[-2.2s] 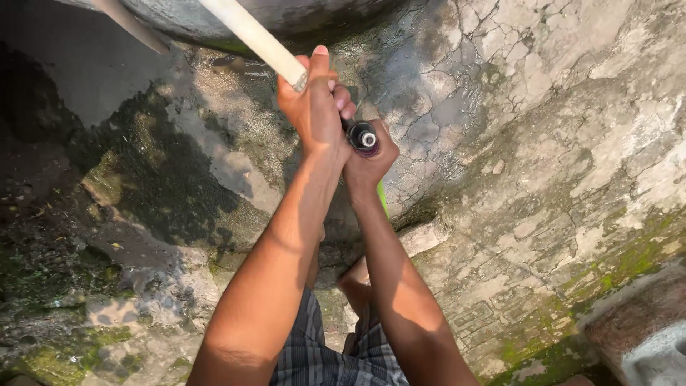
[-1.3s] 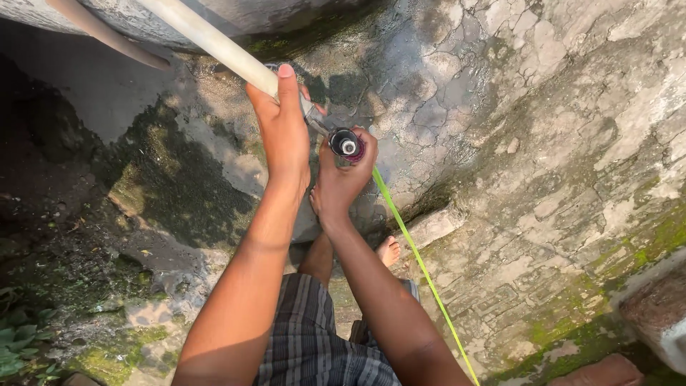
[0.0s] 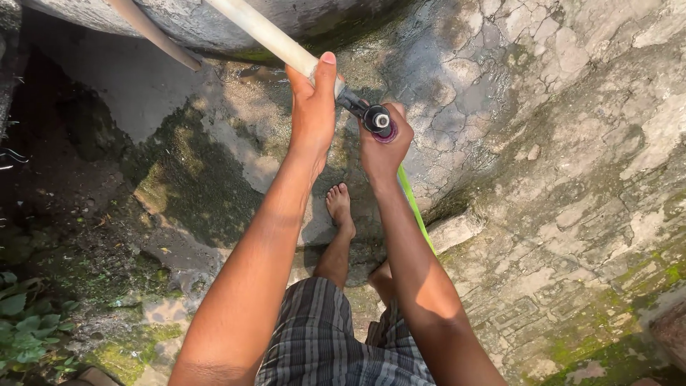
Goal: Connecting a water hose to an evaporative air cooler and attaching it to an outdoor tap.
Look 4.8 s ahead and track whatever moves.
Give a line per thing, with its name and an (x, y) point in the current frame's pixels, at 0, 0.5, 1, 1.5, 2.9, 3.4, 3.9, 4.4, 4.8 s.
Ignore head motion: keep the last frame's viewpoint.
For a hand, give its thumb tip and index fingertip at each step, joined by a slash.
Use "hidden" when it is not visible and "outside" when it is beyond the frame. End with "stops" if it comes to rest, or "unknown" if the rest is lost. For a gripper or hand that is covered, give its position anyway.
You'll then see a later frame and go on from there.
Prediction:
green water hose with red connector: (408, 195) (385, 136) (388, 152) (388, 152) (388, 152) (388, 152) (388, 152) (388, 152) (389, 127)
left hand: (327, 56)/(317, 55) (325, 57)/(313, 58) (364, 130)/(354, 99) (369, 125)/(362, 125) unknown
right hand: (362, 110)/(377, 119) (349, 127)/(365, 121) (388, 166)/(405, 141) (427, 215)/(433, 198) (398, 288)/(402, 272) (405, 285)/(408, 269) (404, 293)/(405, 279) (412, 254)/(415, 229) (361, 157)/(387, 119)

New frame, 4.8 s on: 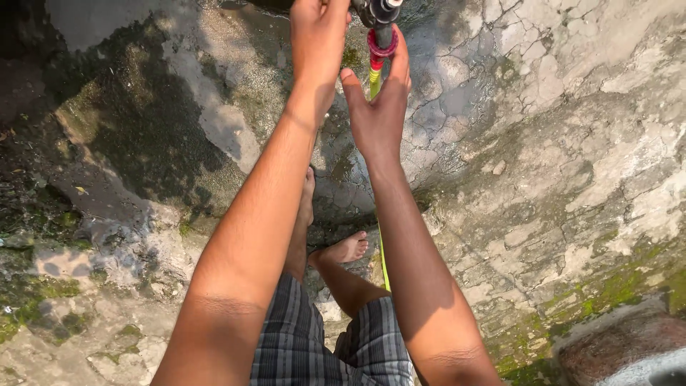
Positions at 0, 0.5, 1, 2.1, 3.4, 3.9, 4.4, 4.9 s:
green water hose with red connector: (375, 84) (376, 203) (387, 162) (383, 154) (387, 249) stops
left hand: outside/(341, 11) outside outside outside (410, 374)/(429, 347) outside outside outside
right hand: (347, 71)/(391, 25) (378, 9)/(386, 11) (372, 22)/(396, 19) (359, 32)/(376, 25) outside outside outside outside

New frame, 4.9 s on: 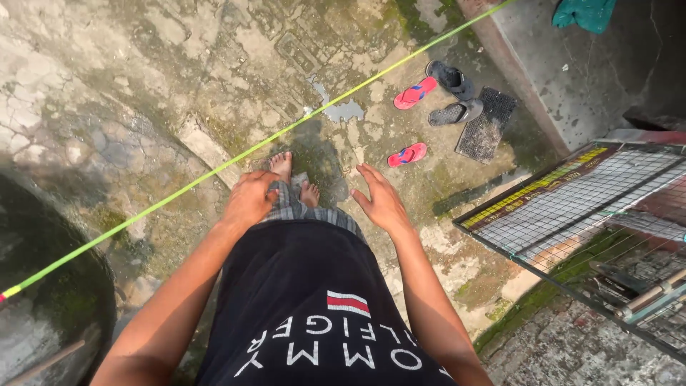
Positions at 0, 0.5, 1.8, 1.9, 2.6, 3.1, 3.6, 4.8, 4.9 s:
left hand: (275, 198)/(278, 181) (434, 134)/(443, 123) outside outside outside outside outside outside outside
right hand: (352, 198)/(359, 170) (452, 164)/(467, 141) outside outside outside outside outside outside outside

